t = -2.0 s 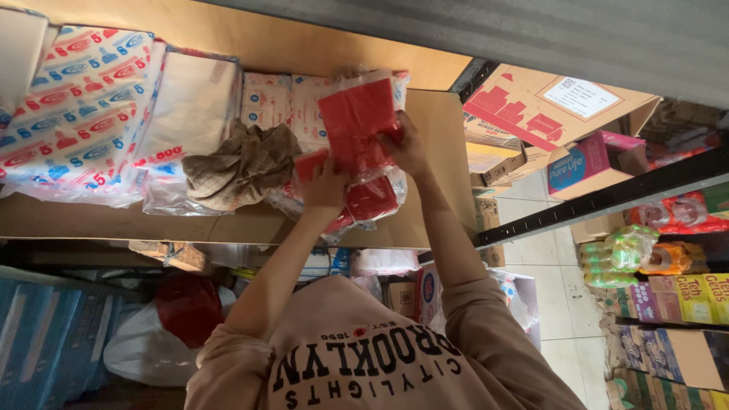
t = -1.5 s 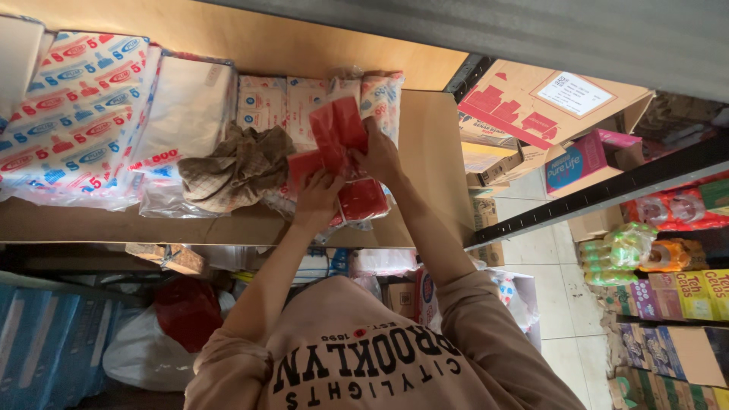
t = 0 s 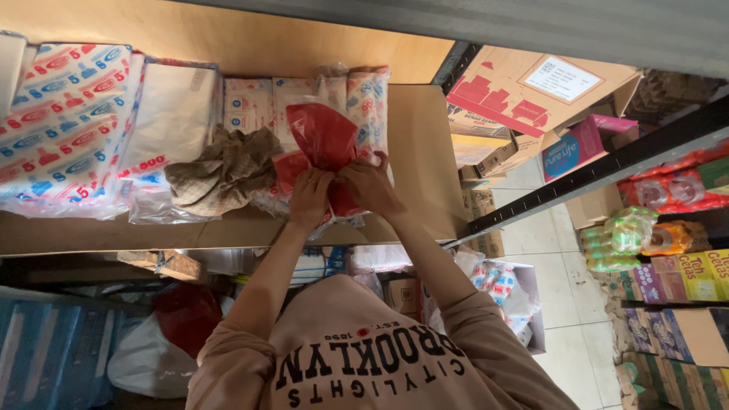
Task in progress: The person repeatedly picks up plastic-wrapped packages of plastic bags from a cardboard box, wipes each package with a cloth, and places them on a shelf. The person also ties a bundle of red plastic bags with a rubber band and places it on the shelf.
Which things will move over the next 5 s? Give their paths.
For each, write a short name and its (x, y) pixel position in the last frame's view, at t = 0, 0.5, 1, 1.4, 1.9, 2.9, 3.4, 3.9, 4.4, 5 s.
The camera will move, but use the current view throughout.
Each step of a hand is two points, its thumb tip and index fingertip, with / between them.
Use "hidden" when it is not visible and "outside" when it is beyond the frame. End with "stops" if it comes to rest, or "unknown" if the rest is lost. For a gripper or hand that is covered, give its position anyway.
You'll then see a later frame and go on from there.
bundle of red plastic bags: (322, 157) (326, 161) (323, 178) (324, 185) (324, 184) (322, 195) (323, 203) stops
left hand: (325, 188)/(331, 173) (324, 187)/(323, 171) (326, 202)/(306, 171) (317, 204)/(315, 180) (309, 204)/(311, 186) (307, 207)/(315, 191) (305, 198)/(292, 175) (303, 171)/(305, 172) (303, 170)/(305, 154) (296, 180)/(286, 172)
right hand: (351, 182)/(340, 178) (339, 196)/(330, 164) (346, 185)/(340, 181) (339, 222)/(328, 212) (325, 222)/(315, 209) (338, 239)/(335, 236) (320, 196)/(309, 172) (319, 196)/(312, 171) (324, 214)/(310, 202) (312, 180)/(322, 163)

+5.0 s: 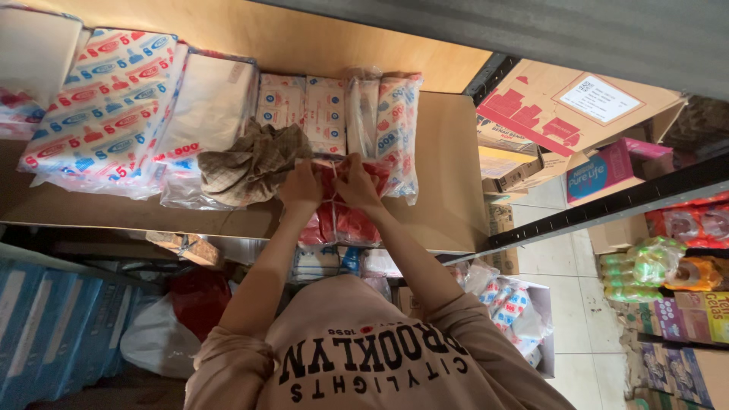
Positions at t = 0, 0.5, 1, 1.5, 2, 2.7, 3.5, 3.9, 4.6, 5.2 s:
bundle of red plastic bags: (338, 204) (337, 204) (340, 209) (342, 203) (341, 197) (341, 200) (410, 170) (453, 126) (454, 116) (445, 133)
left hand: (318, 175)/(309, 166) (307, 170)/(306, 163) (315, 186)/(317, 177) (317, 182)/(316, 177) (326, 231)/(334, 226) (319, 215)/(295, 208) (370, 205)/(343, 151) (388, 205)/(365, 159) (376, 207)/(355, 170) (382, 243)/(385, 218)
right hand: (335, 177)/(345, 160) (352, 181)/(356, 165) (330, 173)/(334, 171) (355, 160)/(358, 164) (369, 219)/(379, 184) (377, 208)/(386, 199) (433, 197)/(444, 169) (465, 134)/(474, 120) (428, 145)/(453, 124) (410, 187)/(428, 171)

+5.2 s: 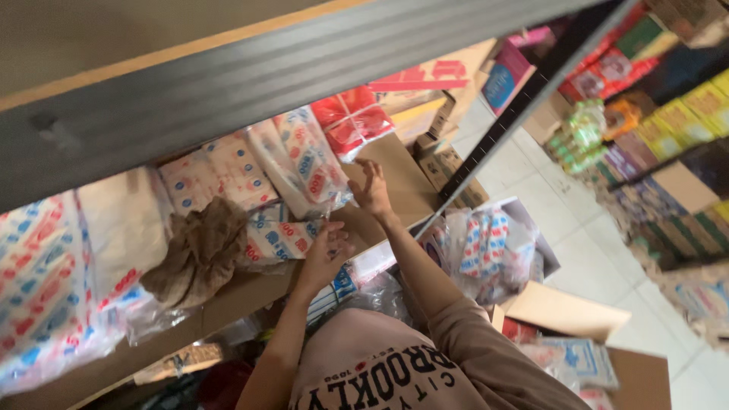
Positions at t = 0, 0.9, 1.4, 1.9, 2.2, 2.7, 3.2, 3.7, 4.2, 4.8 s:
white bag pack with blue framed label: (575, 360) (575, 360) (575, 360) (568, 351) (559, 353) (560, 358) (579, 368) (560, 358) (474, 326) (364, 280)
left hand: (352, 249)/(342, 226) (509, 327)/(504, 312) (580, 368)/(575, 356) (578, 356)/(573, 346) (572, 358)/(566, 348) (564, 357)/(556, 348) (565, 359)/(558, 349) (565, 351)/(555, 338) (516, 304)/(505, 297) (381, 310)/(363, 290)
right hand: (350, 182)/(357, 160) (511, 328)/(514, 315) (630, 369)/(647, 365) (635, 331)/(658, 318) (618, 326)/(645, 311) (616, 334)/(645, 320) (622, 341)/(639, 330) (630, 336)/(652, 329) (576, 303)/(562, 294) (470, 252)/(445, 259)

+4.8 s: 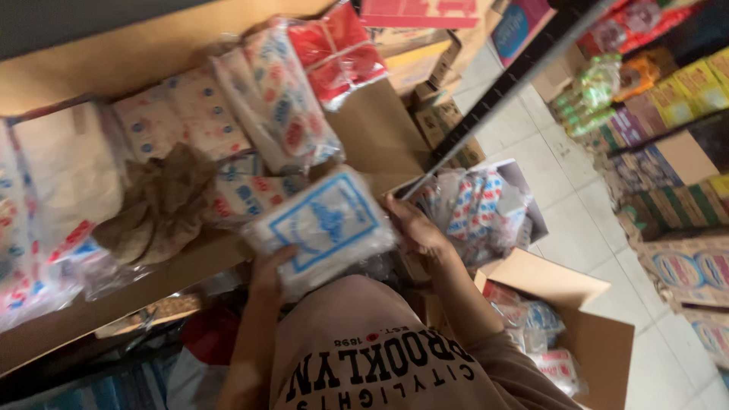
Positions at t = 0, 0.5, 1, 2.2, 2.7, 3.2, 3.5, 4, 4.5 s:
brown cloth: (156, 205) (206, 213) (215, 180) (260, 166) (277, 163) (266, 160) (250, 167) (225, 177) (225, 177)
white bag pack with blue framed label: (320, 228) (121, 216) (94, 226) (224, 239) (220, 221) (151, 228) (219, 201) (337, 162) (382, 127)
left hand: (296, 248)/(286, 228) (109, 265)/(57, 256) (83, 277)/(42, 264) (219, 261)/(220, 250) (213, 263)/(218, 247) (108, 265)/(88, 262) (156, 223)/(149, 211) (302, 175)/(293, 158) (339, 128)/(316, 110)
right hand: (390, 195)/(370, 202) (219, 219)/(215, 189) (198, 229)/(171, 200) (208, 215)/(196, 185) (246, 196)/(240, 164) (235, 163)/(239, 127) (305, 188)/(288, 171) (382, 169)/(388, 143) (393, 147)/(426, 147)

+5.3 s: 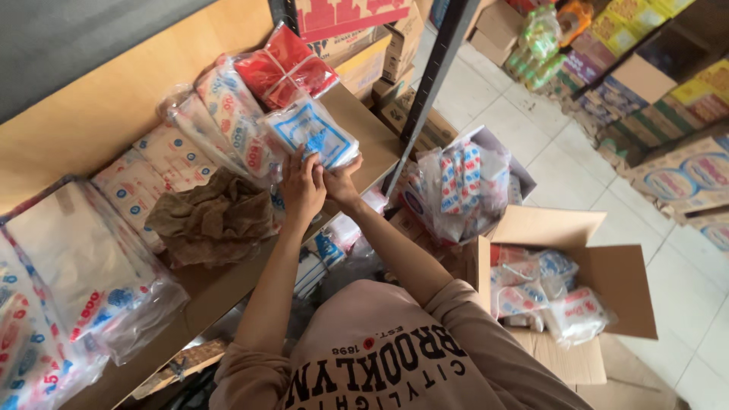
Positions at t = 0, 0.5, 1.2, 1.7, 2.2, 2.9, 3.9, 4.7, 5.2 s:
white bag pack with blue framed label: (312, 136) (340, 131) stops
short red and blue 500 bag pack: (521, 300) (521, 300) (521, 300) (564, 321) (562, 318) (562, 303) (461, 318) (464, 326) (467, 324)
long red and blue 5 bag pack: (515, 274) (515, 274) (515, 274) (515, 274) (515, 274) hidden (564, 288) (564, 288) (631, 233)
left hand: (319, 168)/(316, 154) (355, 186)/(359, 164) (482, 247)/(490, 236) (549, 290)/(548, 281) (551, 290)/(552, 282) (580, 293)/(572, 276) (505, 288)/(502, 287) stops
right hand: (319, 165)/(316, 153) (354, 182)/(364, 172) (476, 251)/(474, 249) (578, 295)/(594, 292) (575, 305)/(584, 300) (632, 264)/(615, 263) (557, 271)/(552, 272) (567, 271)/(564, 274) (643, 230)/(639, 231)

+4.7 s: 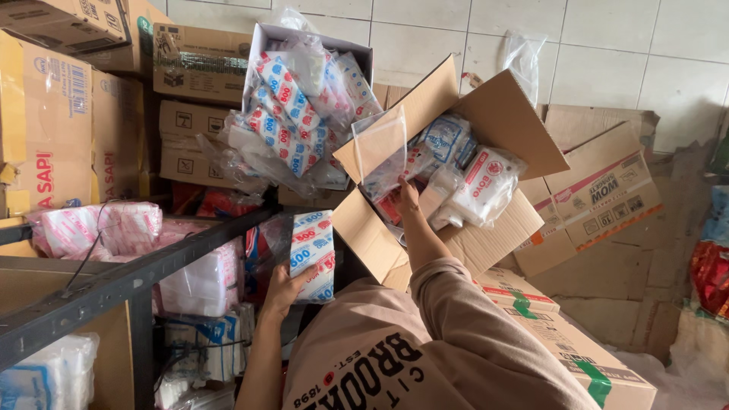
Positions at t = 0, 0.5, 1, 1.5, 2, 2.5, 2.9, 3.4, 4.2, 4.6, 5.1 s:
short red and blue 500 bag pack: (312, 255) (309, 266) (254, 289) outside outside outside outside hidden hidden outside outside
long red and blue 5 bag pack: (408, 167) (460, 103) (377, 141) (162, 283) outside outside outside outside outside outside outside
left hand: (316, 268)/(316, 263) (315, 269)/(314, 262) (272, 278)/(274, 266) outside/(144, 375) outside outside outside outside outside outside outside
right hand: (398, 168)/(397, 169) (461, 122)/(459, 119) (393, 170)/(384, 155) (167, 367)/(144, 347) outside outside outside outside outside outside outside

